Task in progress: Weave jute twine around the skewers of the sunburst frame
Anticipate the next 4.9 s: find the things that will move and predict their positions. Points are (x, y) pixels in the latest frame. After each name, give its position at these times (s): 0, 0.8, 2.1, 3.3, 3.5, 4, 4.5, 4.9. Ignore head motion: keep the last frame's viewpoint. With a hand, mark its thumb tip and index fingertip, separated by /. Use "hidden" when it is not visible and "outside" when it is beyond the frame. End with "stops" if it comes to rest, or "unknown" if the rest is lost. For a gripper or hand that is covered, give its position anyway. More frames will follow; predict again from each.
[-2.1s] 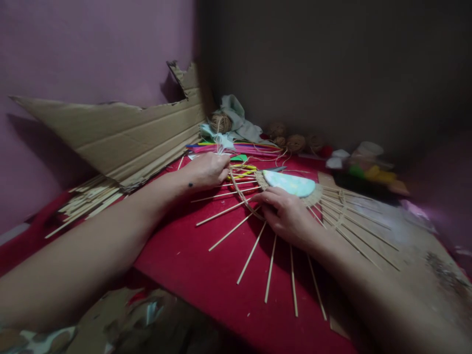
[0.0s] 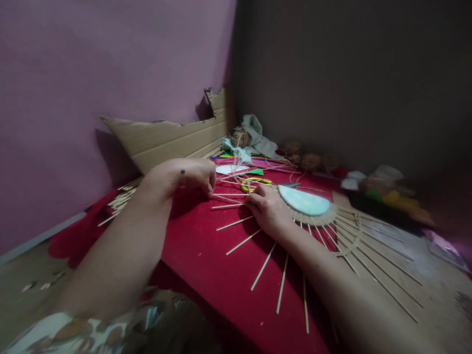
sunburst frame of skewers: (304, 217) (305, 218) (317, 214) (335, 211) (342, 210) (333, 210) (330, 210) (324, 212)
jute twine strand with small ball: (227, 199) hidden hidden (243, 148) (245, 132) (267, 117) (270, 151) (259, 158)
right hand: (247, 202)/(246, 206) (249, 200)/(249, 204) (258, 198)/(255, 198) (282, 184)/(273, 189) (286, 182)/(277, 188) (280, 185)/(270, 190) (276, 187)/(268, 192) (269, 189)/(264, 194)

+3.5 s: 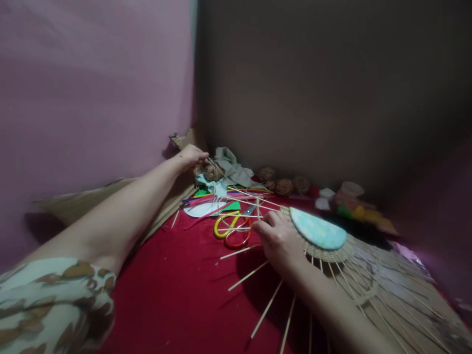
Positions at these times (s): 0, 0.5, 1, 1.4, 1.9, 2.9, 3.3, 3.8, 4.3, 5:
sunburst frame of skewers: (316, 252) (307, 253) (305, 252) (299, 257) (294, 258) (277, 269) (274, 271) (275, 268) (271, 261) (291, 260)
jute twine strand with small ball: (218, 169) (238, 152) (243, 191) (233, 200) (221, 205) (221, 222) (201, 229) (212, 247) (199, 241) (229, 255)
left hand: (213, 158)/(209, 162) (218, 127)/(226, 132) (225, 190)/(224, 189) (213, 216)/(219, 191) (200, 213)/(205, 209) (221, 204)/(224, 203) (210, 203)/(210, 195) (202, 247)/(206, 244) (191, 234)/(186, 236) (219, 250)/(212, 251)
right hand: (260, 225)/(253, 231) (254, 230)/(246, 236) (251, 231)/(244, 237) (244, 236)/(241, 240) (241, 240)/(238, 245) (227, 265)/(221, 263) (221, 276)/(219, 281) (228, 277)/(225, 282) (211, 270)/(215, 277) (253, 269)/(243, 271)

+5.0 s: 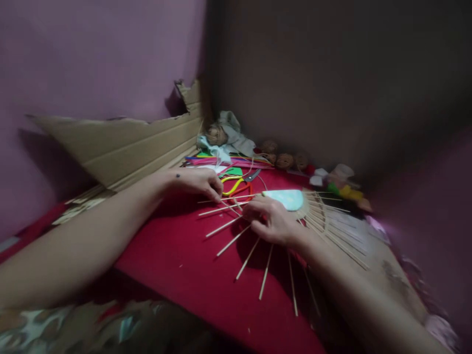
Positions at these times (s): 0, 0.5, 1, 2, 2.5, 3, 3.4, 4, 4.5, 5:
jute twine strand with small ball: (231, 207) (233, 204) (233, 202) (227, 198) (216, 200) (228, 185) (235, 179) (240, 182) (226, 196) (236, 176)
left hand: (221, 202)/(214, 204) (226, 195)/(219, 199) (227, 194)/(223, 193) (219, 193)/(215, 195) (203, 196)/(196, 198) (225, 179)/(223, 183) (235, 177)/(234, 179) (237, 187)/(241, 186) (215, 191)/(214, 194) (232, 180)/(229, 181)
right hand: (253, 219)/(244, 220) (246, 203)/(244, 198) (245, 199)/(245, 177) (235, 200)/(231, 200) (239, 194)/(236, 195) (236, 198)/(236, 194) (233, 197)/(229, 195) stops

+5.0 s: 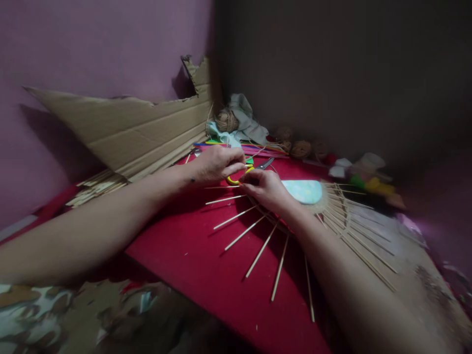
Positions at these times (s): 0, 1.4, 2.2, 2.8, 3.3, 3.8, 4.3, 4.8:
sunburst frame of skewers: (301, 207) (311, 205) (309, 205) (307, 204) (296, 202) (293, 206) stops
jute twine strand with small ball: (247, 163) (230, 189) (276, 177) (251, 183) (238, 181) (237, 187) (239, 180) (241, 176)
yellow and red scissors: (244, 174) (244, 174) (244, 174) (244, 174) (244, 174) (244, 174) (272, 167) (264, 156)
left hand: (242, 167)/(240, 169) (213, 199)/(214, 205) (283, 165)/(274, 172) (244, 184)/(242, 186) (235, 181)/(229, 184) (243, 163)/(240, 165) (257, 171)/(257, 165) (256, 147)/(255, 148)
right hand: (244, 186)/(240, 186) (256, 176)/(252, 175) (256, 187)/(251, 186) (253, 181)/(253, 185) (246, 179)/(244, 183) (246, 186)/(245, 192) (246, 185)/(244, 191) (250, 187)/(250, 192)

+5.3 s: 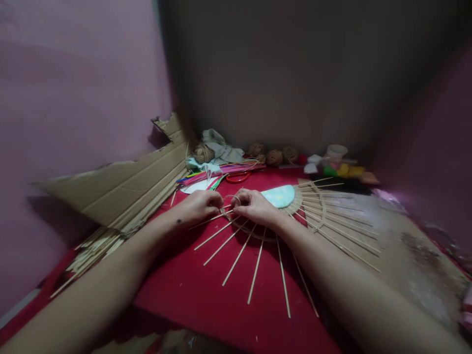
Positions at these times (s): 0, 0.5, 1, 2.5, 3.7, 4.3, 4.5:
sunburst frame of skewers: (274, 210) (276, 209) (279, 208) (275, 214) (269, 218) stops
jute twine strand with small ball: (225, 210) (230, 213) (231, 212) (240, 194) (233, 225) (230, 232) (228, 234)
left hand: (221, 210)/(222, 210) (224, 208)/(224, 209) (230, 214)/(227, 218) (236, 225)/(234, 224) stops
right hand: (237, 209)/(237, 212) (239, 215)/(239, 215) (244, 218)/(246, 220) (249, 227)/(249, 233) (225, 256)/(226, 263) (208, 265)/(213, 269) (205, 264)/(211, 268)

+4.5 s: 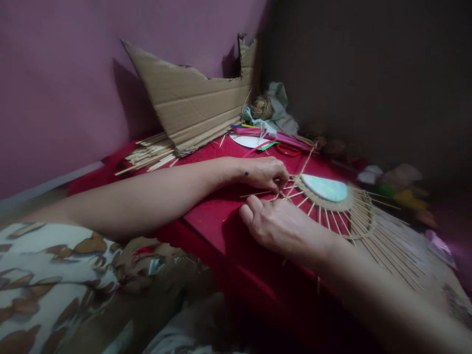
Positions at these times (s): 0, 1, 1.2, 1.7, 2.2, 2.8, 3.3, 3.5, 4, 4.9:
sunburst frame of skewers: (321, 205) (325, 202) (326, 201) (331, 202) (330, 202) (328, 204) (328, 204) (327, 204) (327, 205) (331, 203)
jute twine strand with small ball: (274, 198) (305, 216) (303, 215) (303, 213) (305, 222) (289, 232) (291, 233) (295, 232) (294, 242) (330, 223)
left hand: (275, 192)/(278, 193) (278, 192)/(276, 192) (282, 191)/(280, 191) (297, 198)/(296, 201) (302, 209)/(299, 210) stops
right hand: (253, 213)/(250, 219) (321, 220)/(315, 222) (318, 220)/(315, 225) (317, 218)/(311, 218) (315, 236)/(305, 240) (292, 267)/(285, 274) (286, 288)/(286, 289) (288, 288)/(284, 282) (318, 301)/(303, 286) (348, 230)/(347, 239)

